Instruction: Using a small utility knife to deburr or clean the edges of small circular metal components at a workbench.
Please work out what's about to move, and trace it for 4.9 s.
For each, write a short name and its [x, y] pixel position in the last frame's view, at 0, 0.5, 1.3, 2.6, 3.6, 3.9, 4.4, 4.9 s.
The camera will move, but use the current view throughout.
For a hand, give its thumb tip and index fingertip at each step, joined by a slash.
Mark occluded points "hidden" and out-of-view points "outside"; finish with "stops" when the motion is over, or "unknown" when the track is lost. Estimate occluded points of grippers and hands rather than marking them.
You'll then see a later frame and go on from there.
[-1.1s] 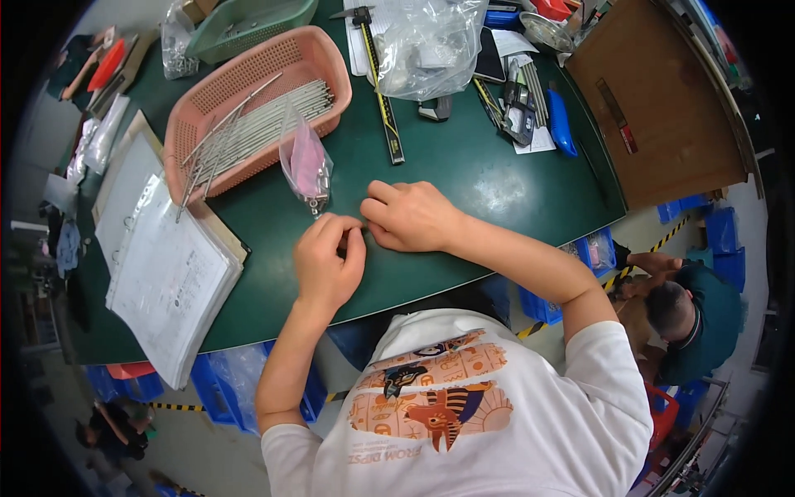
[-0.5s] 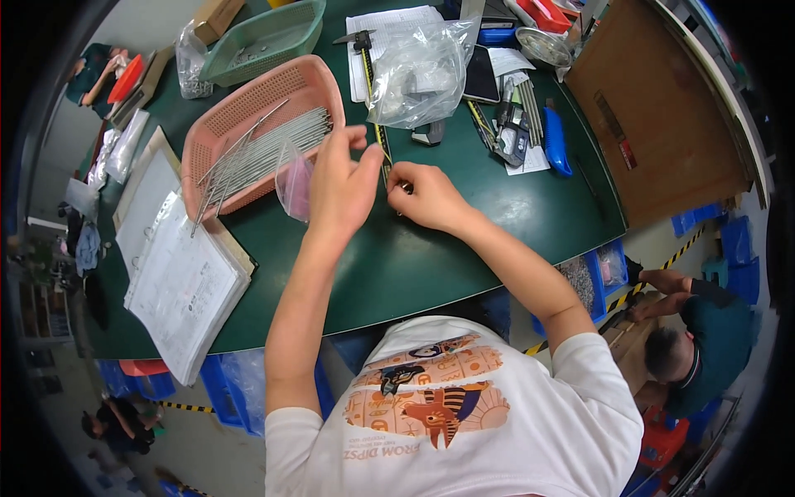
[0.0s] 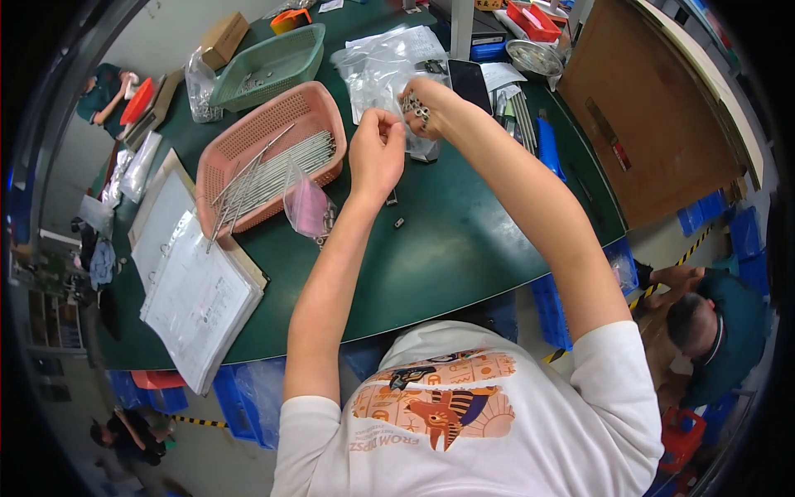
large clear zip bag: [393, 87] [365, 99] [381, 105] [359, 136] [361, 50] [447, 120] [453, 174] [421, 182]
small parts bag with pink label: [308, 206] [308, 206] [301, 225] [354, 158] [306, 127] [361, 238] [309, 290] [275, 247]
left hand: [392, 123]/[387, 123] [333, 121]/[332, 123] [365, 175]/[365, 168] [291, 139]/[308, 141] [212, 21]/[218, 22] [330, 71]/[336, 45] [408, 111]/[400, 99] [364, 126]/[360, 126]
right hand: [399, 91]/[391, 98] [358, 147]/[365, 145] [302, 183]/[270, 183] [412, 130]/[399, 118] outside [559, 27]/[554, 31] [421, 110]/[403, 79] [377, 111]/[387, 99]

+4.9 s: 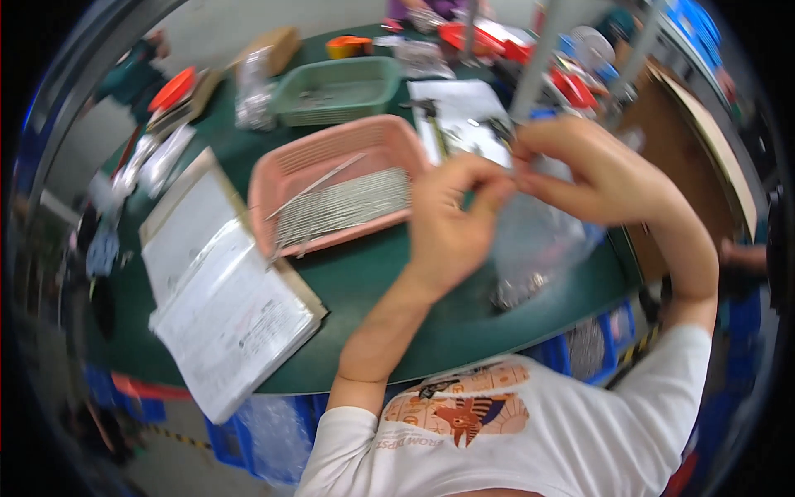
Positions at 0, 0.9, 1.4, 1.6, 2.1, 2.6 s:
large clear zip bag: [540, 239] [543, 239] [574, 255] [574, 265] [582, 263] [541, 153]
small parts bag with pink label: [522, 281] [538, 275] hidden hidden hidden [550, 278]
left hand: [511, 184]/[505, 182] [527, 201]/[517, 184] [569, 246]/[550, 248] [576, 254]/[550, 258] [569, 253]/[553, 253] [377, 196]/[405, 191]
right hand: [534, 177]/[537, 168] [566, 193]/[571, 182] [637, 212]/[639, 189] [668, 203]/[659, 179] [680, 211]/[693, 216] [643, 18]/[611, 3]

